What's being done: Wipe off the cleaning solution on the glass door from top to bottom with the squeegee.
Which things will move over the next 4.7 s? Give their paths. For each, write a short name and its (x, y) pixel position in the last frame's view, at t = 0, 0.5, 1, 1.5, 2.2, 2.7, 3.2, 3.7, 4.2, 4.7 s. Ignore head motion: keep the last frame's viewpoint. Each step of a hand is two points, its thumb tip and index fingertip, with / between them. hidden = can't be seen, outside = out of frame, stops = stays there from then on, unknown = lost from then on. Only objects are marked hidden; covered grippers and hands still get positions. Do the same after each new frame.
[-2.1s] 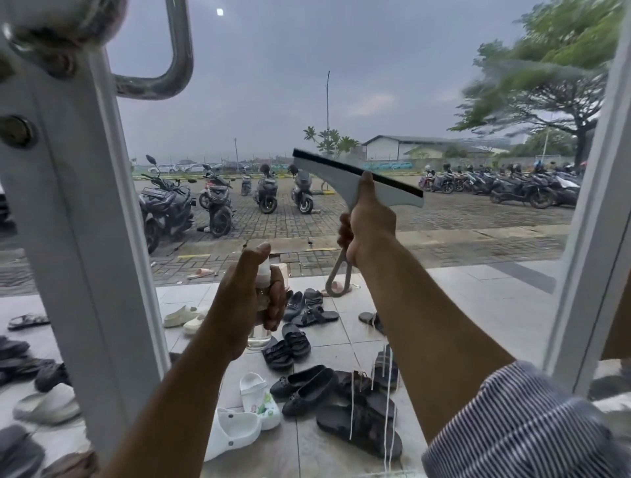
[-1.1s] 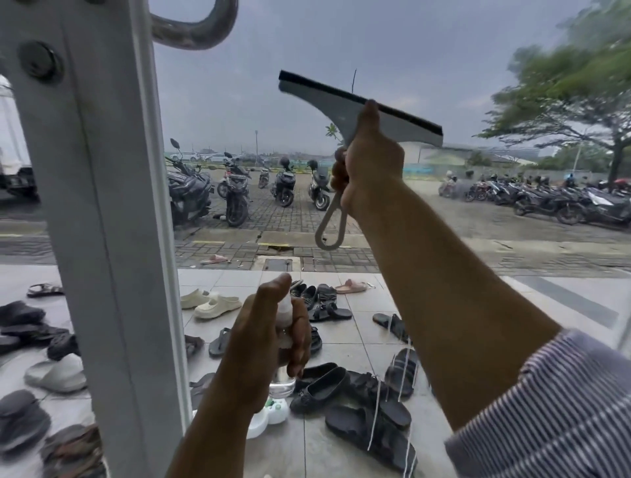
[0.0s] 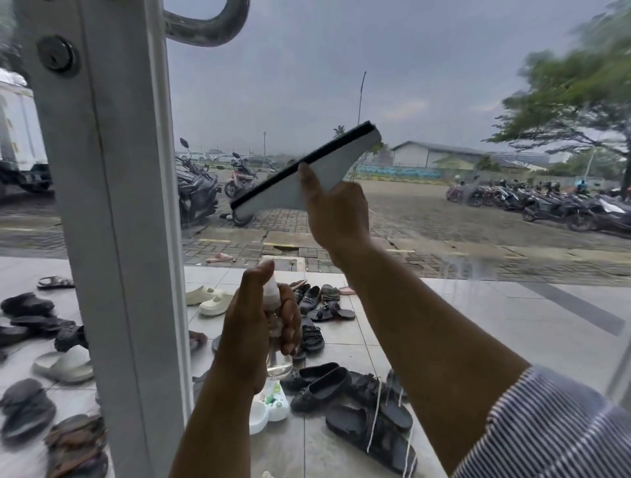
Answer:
grey squeegee with black blade: (315, 182) (404, 247) (407, 217) (492, 227) (461, 234) (437, 229) (501, 231) (487, 184) (475, 263) (471, 246)
small clear spray bottle: (274, 327) (320, 335) (369, 346) (430, 364) (387, 348) (392, 353) (409, 359) (416, 363) (403, 357) (395, 359)
left hand: (278, 265)/(286, 322) (323, 278)/(329, 332) (380, 287)/(380, 342) (437, 303)/(441, 365) (394, 292)/(389, 339) (399, 297)/(395, 353) (420, 305)/(412, 360) (430, 310)/(419, 364) (415, 310)/(405, 358) (406, 307)/(397, 359)
right hand: (301, 162)/(310, 198) (386, 243)/(422, 265) (386, 217)/(421, 230) (467, 214)/(506, 233) (441, 222)/(480, 247) (416, 219)/(441, 227) (485, 213)/(506, 234) (500, 153)/(487, 187) (486, 237)/(472, 268) (485, 225)/(464, 259)

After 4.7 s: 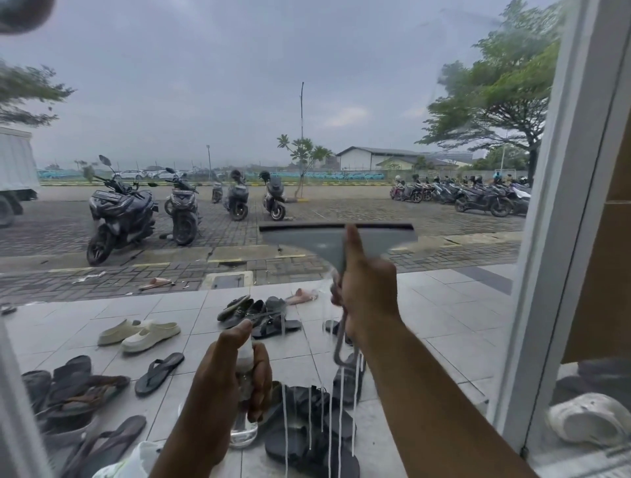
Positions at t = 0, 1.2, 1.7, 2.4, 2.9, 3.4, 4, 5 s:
grey squeegee with black blade: (340, 246) (347, 209) (361, 271) (411, 245) (444, 230) (410, 144) (371, 267) (386, 266)
small clear spray bottle: (244, 392) (224, 401) (234, 402) (339, 403) (399, 332) (374, 363) (331, 398) (312, 407)
left hand: (253, 328)/(255, 390) (233, 334)/(238, 399) (244, 338)/(248, 399) (350, 337)/(349, 402) (413, 275)/(412, 330) (391, 306)/(388, 368) (347, 338)/(340, 400) (341, 361)/(319, 413)
right hand: (350, 223)/(336, 262) (359, 187)/(344, 228) (371, 259)/(354, 294) (426, 228)/(406, 263) (452, 211)/(439, 250) (421, 133)/(392, 167) (365, 248)/(371, 281) (365, 255)/(407, 267)

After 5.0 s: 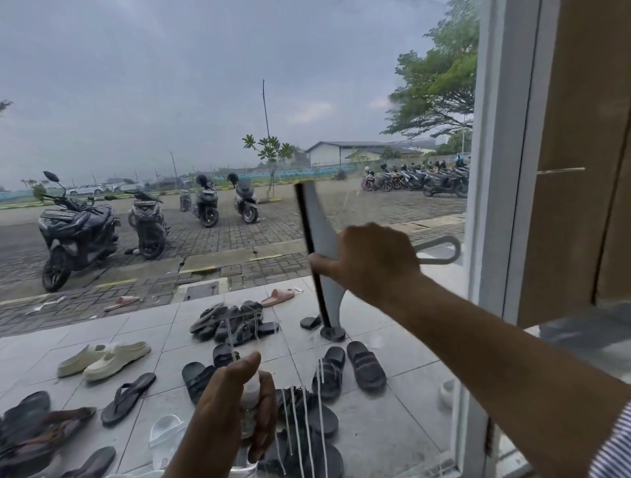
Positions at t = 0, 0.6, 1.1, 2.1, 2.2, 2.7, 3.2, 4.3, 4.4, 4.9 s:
grey squeegee with black blade: (330, 258) (369, 273) (371, 217) (265, 358) (267, 350) (256, 328) (205, 376) (155, 422) (157, 417) (126, 388)
small clear spray bottle: (246, 421) (269, 423) (245, 418) (122, 467) (106, 476) outside outside outside outside outside
left hand: (271, 367)/(261, 424) (285, 359)/(283, 422) (254, 354)/(256, 416) (136, 384)/(146, 457) (121, 393)/(131, 466) (24, 419)/outside (28, 406)/outside outside outside outside
right hand: (307, 249)/(352, 256) (364, 246)/(373, 278) (379, 199)/(374, 241) (278, 343)/(256, 393) (284, 340)/(260, 383) (269, 314)/(234, 348) (216, 356)/(199, 403) (160, 392)/(155, 443) (167, 389)/(154, 436) (126, 366)/(118, 417)

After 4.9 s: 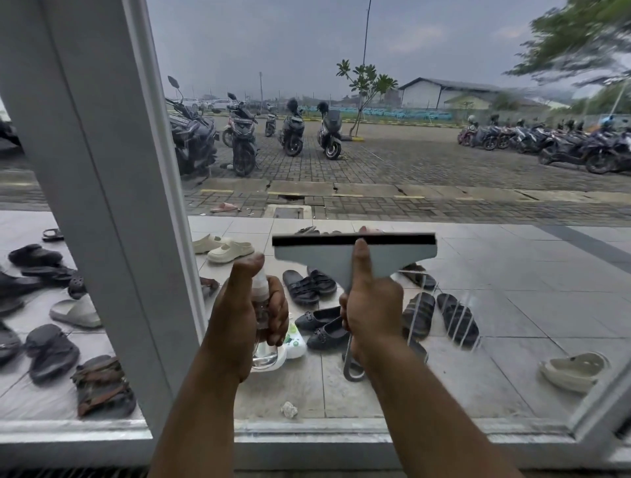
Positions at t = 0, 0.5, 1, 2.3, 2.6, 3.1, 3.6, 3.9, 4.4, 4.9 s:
grey squeegee with black blade: (356, 260) (404, 338) (388, 289) (476, 292) (473, 334) (501, 260) (480, 303) (461, 349) (457, 368) (497, 280)
small clear spray bottle: (262, 318) (335, 331) (378, 323) (430, 322) (447, 336) (448, 339) (443, 340) (447, 360) (449, 363) (442, 343)
left hand: (265, 258)/(271, 314) (348, 270)/(351, 327) (393, 262)/(391, 319) (442, 267)/(438, 320) (461, 283)/(455, 335) (464, 285)/(451, 338) (458, 285)/(450, 340) (457, 307)/(457, 361) (461, 311)/(459, 364) (447, 292)/(448, 345)
right hand: (361, 241)/(345, 282) (390, 323)/(399, 359) (374, 286)/(400, 295) (465, 276)/(471, 304) (469, 316)/(462, 343) (521, 239)/(494, 278) (492, 284)/(472, 307) (475, 331)/(455, 345) (470, 350)/(447, 365) (511, 263)/(491, 298)

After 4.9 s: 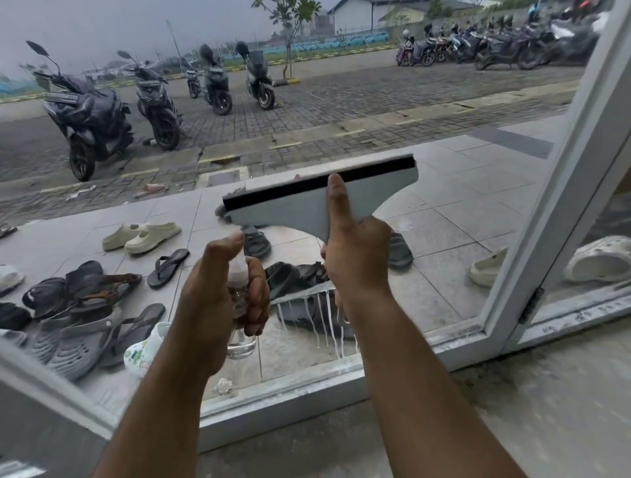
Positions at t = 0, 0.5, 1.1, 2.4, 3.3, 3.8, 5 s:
grey squeegee with black blade: (325, 204) (346, 306) (344, 349) (304, 373) (322, 302) (337, 355) (278, 358)
small clear spray bottle: (240, 305) (277, 332) (280, 373) (251, 407) (271, 371) (288, 385) (184, 417)
left hand: (241, 237)/(253, 303) (289, 276)/(290, 334) (284, 313)/(290, 370) (250, 339)/(264, 400) (270, 313)/(280, 365) (289, 324)/(297, 380) (181, 354)/(192, 410)
right hand: (334, 179)/(327, 227) (355, 289)/(345, 306) (348, 333)/(339, 367) (299, 359)/(299, 398) (321, 288)/(315, 302) (336, 340)/(333, 368) (275, 345)/(272, 372)

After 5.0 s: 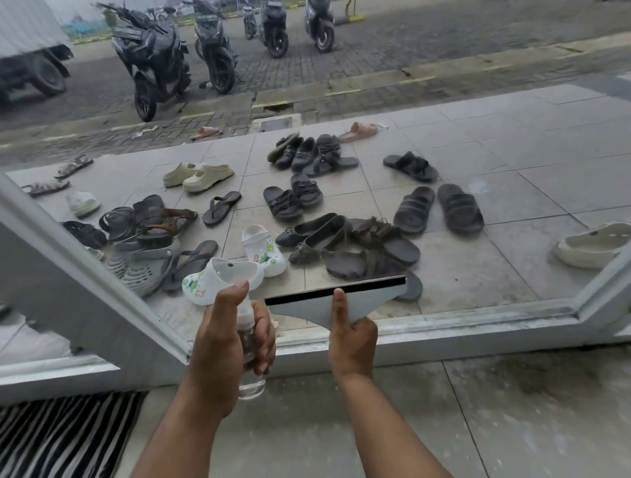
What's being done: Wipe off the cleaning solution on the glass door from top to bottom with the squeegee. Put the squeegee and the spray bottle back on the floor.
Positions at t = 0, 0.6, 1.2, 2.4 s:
grey squeegee with black blade: (337, 306) (331, 340) (500, 340) outside
small clear spray bottle: (248, 348) (244, 365) (407, 332) outside
left hand: (247, 283)/(256, 343) (247, 305)/(255, 364) (443, 302)/(431, 340) outside
right hand: (337, 292)/(329, 319) (333, 324)/(325, 357) (501, 384)/(503, 382) outside

